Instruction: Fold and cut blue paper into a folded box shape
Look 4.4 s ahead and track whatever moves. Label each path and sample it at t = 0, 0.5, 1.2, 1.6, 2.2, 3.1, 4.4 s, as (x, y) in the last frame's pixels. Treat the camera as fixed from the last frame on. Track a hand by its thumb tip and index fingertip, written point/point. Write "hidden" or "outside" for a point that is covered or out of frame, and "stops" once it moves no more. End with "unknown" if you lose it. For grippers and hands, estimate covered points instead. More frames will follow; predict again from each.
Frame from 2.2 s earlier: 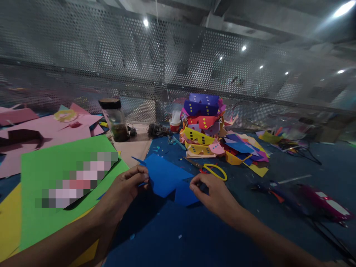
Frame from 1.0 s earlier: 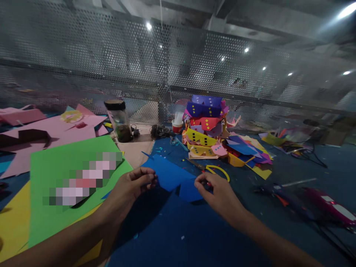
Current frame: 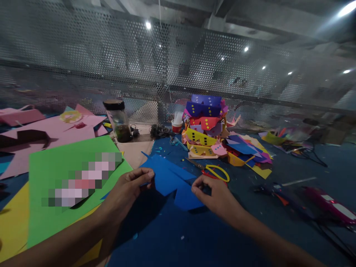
folded blue paper piece: (174, 182) (173, 182) (172, 182) (172, 182) (176, 178) (178, 197) (182, 199)
left hand: (155, 173)/(154, 177) (155, 172)/(152, 178) (154, 169)/(150, 175) (155, 173)/(151, 171) (158, 175)/(159, 169) (172, 190)/(164, 190) (182, 202)/(174, 213)
right hand: (194, 187)/(193, 191) (193, 188)/(192, 192) (194, 189)/(192, 193) (194, 187)/(193, 192) (195, 183)/(195, 186) (184, 197)/(186, 192) (197, 183)/(196, 183)

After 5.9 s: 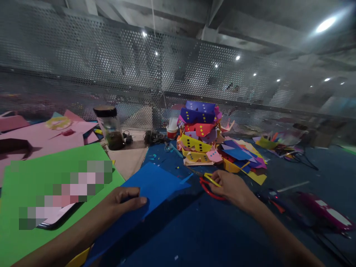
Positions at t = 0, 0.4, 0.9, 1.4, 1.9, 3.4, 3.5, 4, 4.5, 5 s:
folded blue paper piece: (142, 205) (142, 205) (141, 208) (141, 203) (140, 209) (141, 216) (141, 216) (141, 217) (142, 215) (142, 210)
red and yellow scissors: (204, 179) (219, 170) (201, 198) (210, 183) (203, 206) (203, 213) (203, 213) (204, 214) (202, 204) (202, 201)
left hand: (149, 198)/(135, 211) (146, 196)/(132, 211) (147, 198)/(129, 211) (144, 196)/(134, 210) (146, 203)/(137, 216) (146, 208)/(138, 223) (145, 209)/(138, 223) (145, 210)/(138, 224) (144, 214)/(138, 221) (141, 215)/(137, 217)
right hand: (212, 184)/(213, 181) (212, 188)/(216, 189) (210, 206)/(208, 203) (212, 195)/(213, 196) (213, 230)/(217, 230) (211, 236)/(224, 233) (211, 236)/(224, 233) (213, 238)/(224, 232) (211, 232)/(216, 230) (205, 222)/(209, 224)

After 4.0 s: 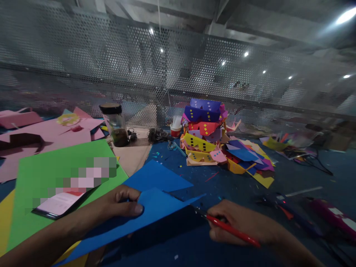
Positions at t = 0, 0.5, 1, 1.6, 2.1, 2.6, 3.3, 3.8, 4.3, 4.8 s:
folded blue paper piece: (142, 214) (142, 212) (143, 207) (143, 211) (144, 215) (144, 216) (143, 209) (148, 204) (152, 200) (155, 201)
red and yellow scissors: (205, 215) (204, 205) (204, 203) (202, 213) (203, 216) (203, 216) (205, 199) (214, 181) (216, 190) (216, 190)
left hand: (146, 208)/(139, 221) (145, 211)/(139, 218) (142, 212)/(138, 214) (142, 214)/(138, 218) (145, 214)/(138, 222) (144, 218)/(137, 223) (145, 213)/(142, 217) unknown
right hand: (214, 241)/(226, 236) (212, 234)/(217, 232) (206, 224)/(211, 225) (209, 246)/(215, 237) (209, 247)/(225, 236) (208, 243)/(223, 236) (206, 218)/(212, 213) (219, 185)/(218, 179) (168, 203)/(171, 208) (159, 195)/(164, 193)

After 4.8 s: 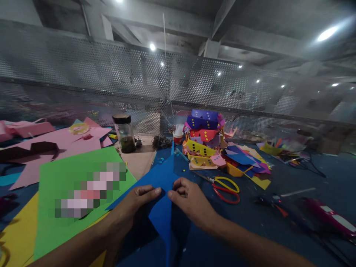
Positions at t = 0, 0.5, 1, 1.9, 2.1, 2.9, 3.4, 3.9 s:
folded blue paper piece: (165, 199) (169, 187) (170, 188) (177, 197) (176, 195) (175, 193) (172, 192) (168, 184)
left hand: (163, 190)/(156, 199) (157, 181)/(153, 181) (157, 181)/(153, 185) (166, 191)/(158, 195) (166, 191)/(157, 194) (163, 186)/(158, 186) (160, 184)/(156, 187) (152, 176)/(150, 177)
right hand: (169, 193)/(172, 192) (178, 186)/(176, 188) (179, 185)/(178, 186) (183, 194)/(183, 197) (183, 192)/(185, 197) (186, 190)/(187, 193) (184, 196)/(184, 196) (192, 187)/(191, 185)

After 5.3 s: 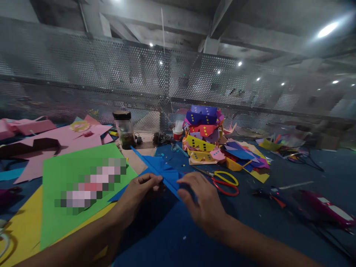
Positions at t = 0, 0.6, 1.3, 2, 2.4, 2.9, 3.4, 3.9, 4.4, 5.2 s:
folded blue paper piece: (166, 177) (174, 190) (172, 194) (172, 197) (172, 195) (172, 190) (171, 188) stops
left hand: (164, 177)/(159, 188) (171, 184)/(165, 188) (172, 191)/(164, 189) (162, 204)/(171, 207) (163, 205)/(171, 210) (164, 208)/(171, 212) (171, 202)/(169, 210) (171, 199)/(168, 202) (171, 199)/(168, 206) (170, 199)/(167, 200)
right hand: (180, 189)/(179, 183) (176, 194)/(184, 187) (176, 205)/(172, 203) (173, 213)/(173, 209) (174, 214)/(173, 211) (173, 212)/(173, 210) (173, 207)/(175, 207) (177, 200)/(175, 205) (174, 205)/(175, 205) (173, 205)/(172, 198)

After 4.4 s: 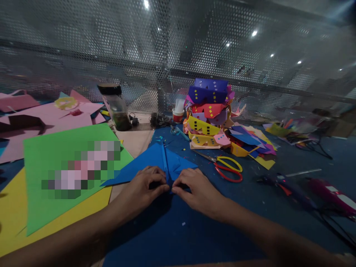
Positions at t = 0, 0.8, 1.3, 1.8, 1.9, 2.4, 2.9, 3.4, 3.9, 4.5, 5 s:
red and yellow scissors: (216, 162) (216, 162) (216, 162) (216, 162) (216, 162) (216, 162) (216, 162) (218, 162) (223, 165) (178, 165) (175, 164)
left hand: (170, 185)/(165, 191) (169, 184)/(165, 186) (161, 184)/(166, 185) (155, 185)/(168, 182) (153, 186)/(169, 182) (154, 184)/(171, 182) (154, 184)/(171, 182) (154, 184)/(170, 183) (154, 181)/(170, 183) (162, 180)/(171, 181) (160, 179)/(170, 185)
right hand: (172, 191)/(173, 191) (172, 190)/(170, 184) (172, 191)/(170, 186) (172, 190)/(170, 186) (172, 190)/(170, 186) (173, 189)/(170, 187) (193, 164)/(190, 164) (226, 166)/(224, 161) (233, 172)/(230, 161) (169, 167)/(174, 189) (167, 168)/(170, 187)

